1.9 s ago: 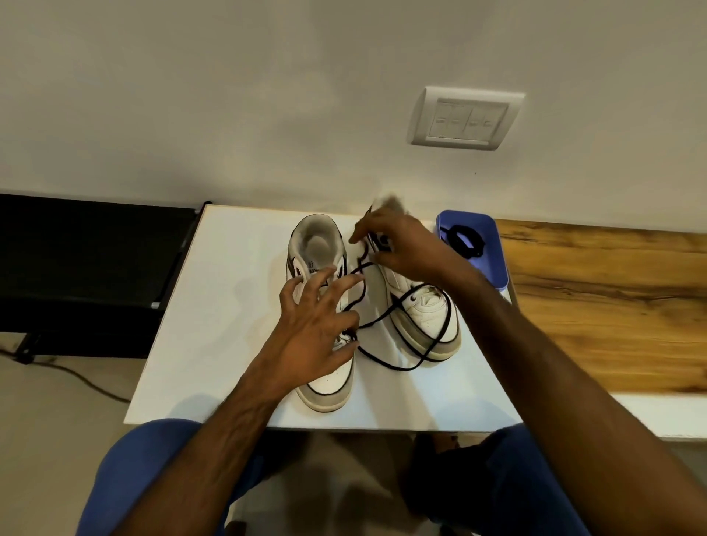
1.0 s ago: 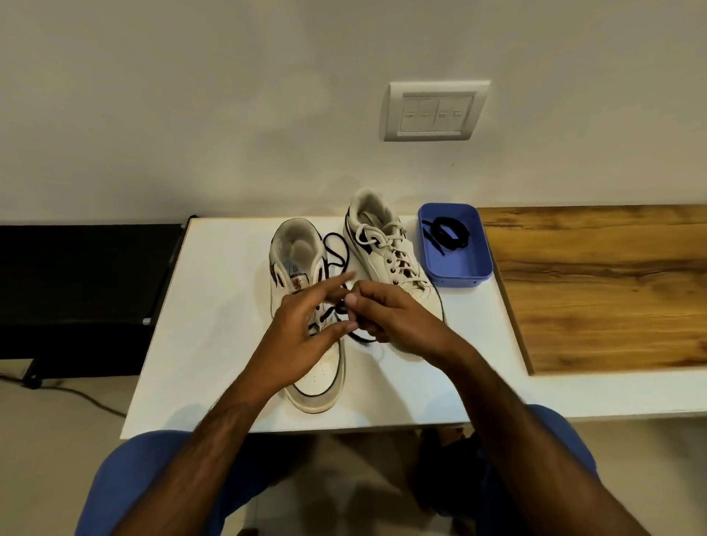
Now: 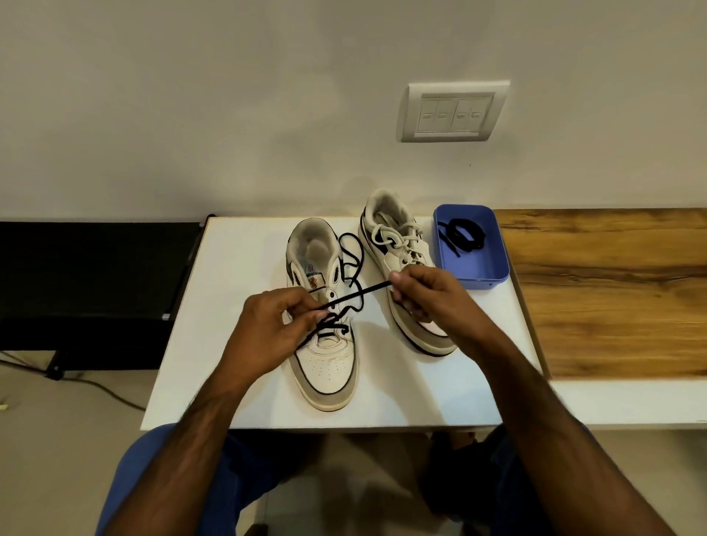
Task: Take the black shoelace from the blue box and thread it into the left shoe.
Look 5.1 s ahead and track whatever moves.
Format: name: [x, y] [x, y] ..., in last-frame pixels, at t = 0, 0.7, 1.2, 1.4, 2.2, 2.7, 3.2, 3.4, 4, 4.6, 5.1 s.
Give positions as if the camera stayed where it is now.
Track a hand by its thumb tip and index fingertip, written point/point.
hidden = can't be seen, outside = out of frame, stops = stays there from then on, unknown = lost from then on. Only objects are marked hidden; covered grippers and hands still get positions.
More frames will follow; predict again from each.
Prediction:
black shoelace: [345, 298] [338, 322] [330, 336] [329, 336] [318, 353] [313, 331] [317, 334] [307, 325] [311, 328] [304, 324] [303, 324]
left hand: [322, 315]/[319, 316] [312, 289]/[291, 289] [312, 301]/[298, 322] [320, 301]/[297, 312] [307, 324]/[296, 324] [226, 267]/[226, 285] [294, 312]/[290, 320] [207, 266]/[211, 282] [279, 289]/[277, 308] [192, 265]/[208, 269] [244, 288]/[266, 268]
right hand: [394, 273]/[398, 298] [363, 266]/[349, 255] [332, 304]/[332, 304] [327, 310]/[327, 305] [317, 321]/[307, 317] [314, 324]/[309, 314] [322, 324]/[314, 309] [324, 324]/[311, 310] [329, 323]/[312, 310] [355, 307]/[340, 299] [343, 294]/[333, 292]

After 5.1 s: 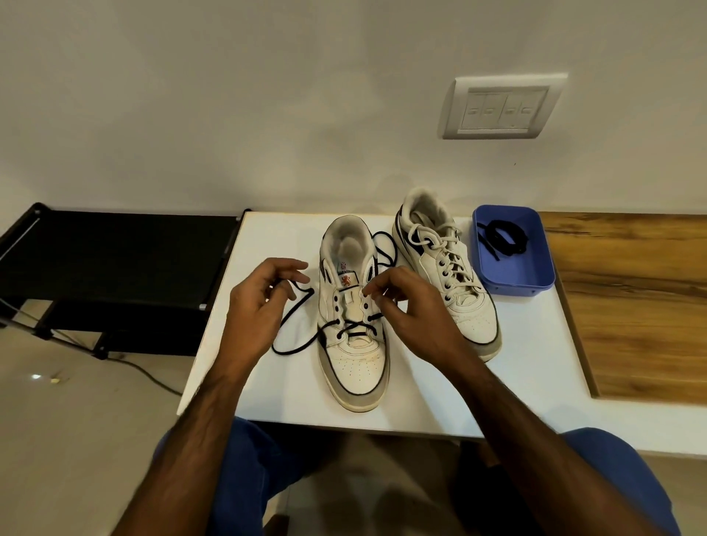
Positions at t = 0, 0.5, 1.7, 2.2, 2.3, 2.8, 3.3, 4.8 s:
black shoelace: [336, 323] [347, 326] [360, 327] [353, 328] [352, 328] [364, 325] stops
left hand: [280, 284]/[302, 265] [329, 289]/[341, 269] [352, 301]/[356, 287] [343, 299]/[339, 297] [345, 302]/[342, 298] [359, 306]/[357, 301] stops
right hand: [378, 295]/[368, 292] [354, 296]/[366, 276] [367, 293]/[369, 285] [350, 312]/[377, 307] [352, 310]/[376, 306] [375, 308]/[376, 306] stops

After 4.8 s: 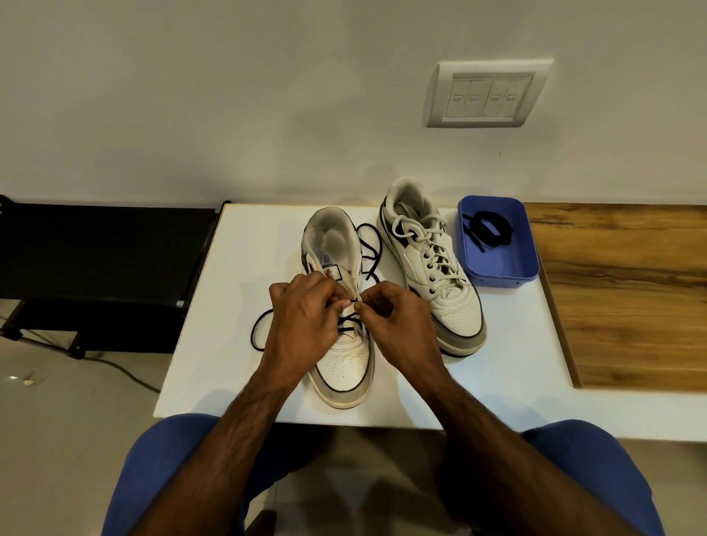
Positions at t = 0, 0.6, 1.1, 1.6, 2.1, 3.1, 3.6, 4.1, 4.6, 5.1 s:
black shoelace: [350, 318] [350, 320] [363, 301] [360, 297] [354, 301] [374, 288] [372, 287] [374, 304] [373, 298] [379, 320]
left hand: [339, 300]/[341, 299] [343, 300]/[347, 294] [313, 295]/[353, 277] [300, 290]/[348, 271] [303, 284]/[347, 269] [364, 322]/[355, 308] [373, 300]/[367, 317] [366, 299]/[376, 312] [321, 332]/[298, 339] [373, 307]/[372, 269]
right hand: [358, 303]/[362, 301] [361, 300]/[359, 298] [418, 253]/[417, 260] [431, 244]/[436, 251] [382, 274]/[384, 274] [413, 263]/[407, 255] [390, 274]/[379, 269] [371, 302]/[369, 317] [512, 217]/[514, 243] [387, 272]/[385, 297]

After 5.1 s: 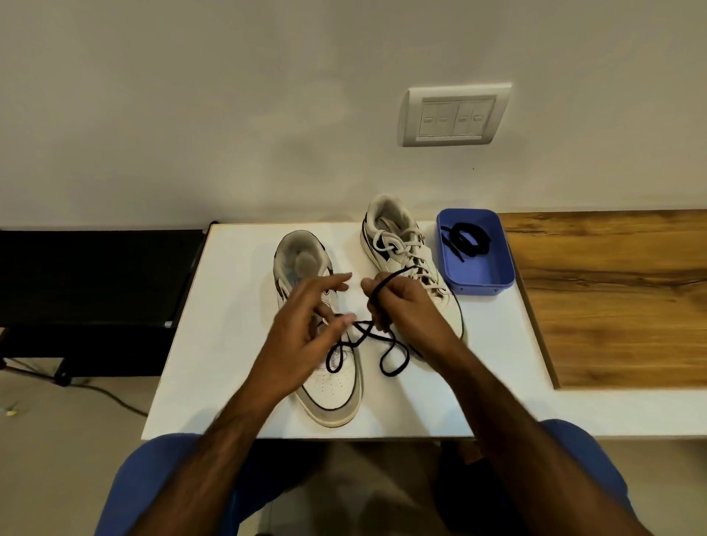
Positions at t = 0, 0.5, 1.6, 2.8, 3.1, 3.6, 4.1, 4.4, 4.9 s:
black shoelace: [362, 332] [337, 340] [325, 340] [312, 350] [312, 350] [305, 334] [307, 337] [312, 334] [304, 334]
left hand: [355, 318]/[353, 282] [346, 312]/[341, 302] [294, 283]/[285, 272] [286, 319]/[278, 276] [301, 335]/[288, 330] [247, 282]/[234, 307] [220, 281]/[223, 300] [282, 319]/[262, 325] [157, 280]/[165, 295]
right hand: [368, 285]/[367, 308] [338, 298]/[346, 327] [320, 296]/[318, 295] [307, 328]/[299, 324] [310, 333]/[303, 308] [314, 330]/[301, 303] [331, 327]/[307, 301] stops

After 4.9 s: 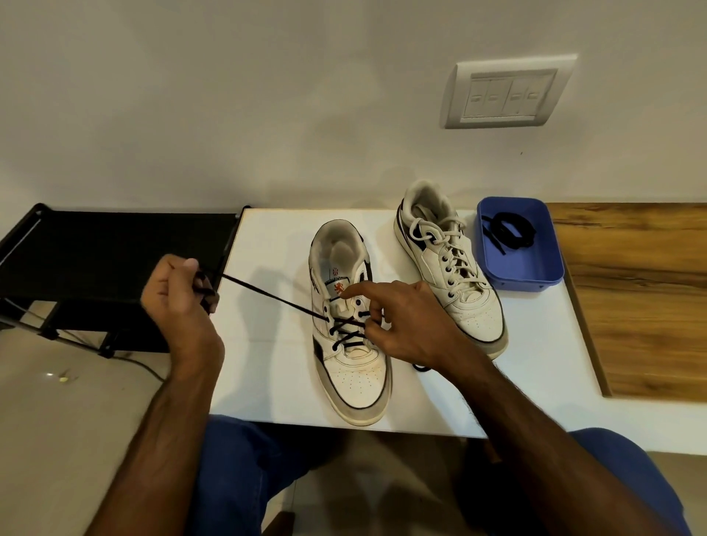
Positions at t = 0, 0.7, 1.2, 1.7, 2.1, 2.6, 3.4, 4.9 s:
black shoelace: [337, 324] [342, 326] [343, 324] [350, 331] [359, 330] [357, 330] [369, 311] [370, 310]
left hand: [194, 263]/[202, 279] [257, 273]/[259, 250] [276, 286]/[281, 274] [337, 301]/[337, 289] [355, 302]/[353, 294] [356, 302]/[351, 292] [329, 286]/[359, 270] [325, 283]/[348, 272]
right hand: [366, 320]/[341, 289] [368, 296]/[356, 283] [371, 292]/[363, 288] [346, 305]/[370, 300] [366, 304]/[371, 302] [364, 302]/[369, 303] [443, 256]/[442, 258] [440, 242]/[442, 253]

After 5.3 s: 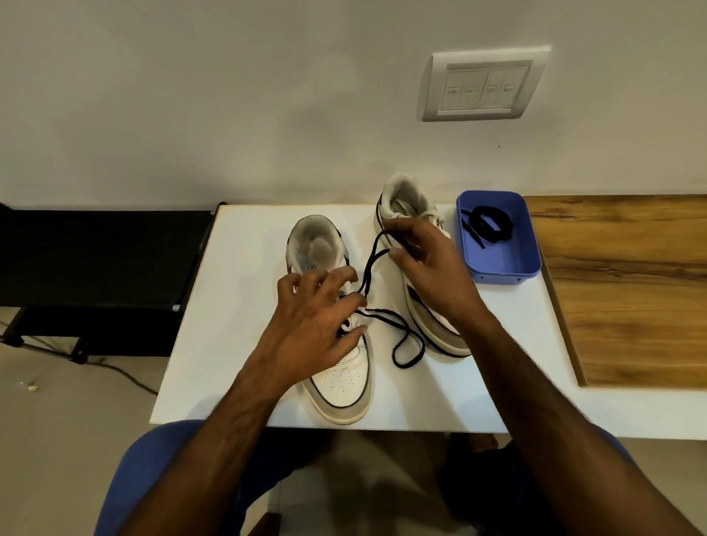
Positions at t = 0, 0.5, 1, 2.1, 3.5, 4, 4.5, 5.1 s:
black shoelace: [367, 307] [364, 303] [398, 302] [358, 299] [317, 325] [319, 327] [322, 315] [320, 312]
left hand: [357, 325]/[353, 309] [355, 295]/[350, 292] [367, 320]/[370, 300] [329, 317]/[319, 320] [297, 285]/[298, 270] [303, 310]/[292, 297] [227, 262]/[230, 284] [197, 252]/[198, 276]
right hand: [393, 257]/[384, 229] [364, 312]/[373, 327] [431, 227]/[426, 255] [428, 231]/[430, 256] [323, 303]/[321, 298] [315, 304]/[313, 294] [336, 295]/[324, 283] [378, 297]/[324, 269]

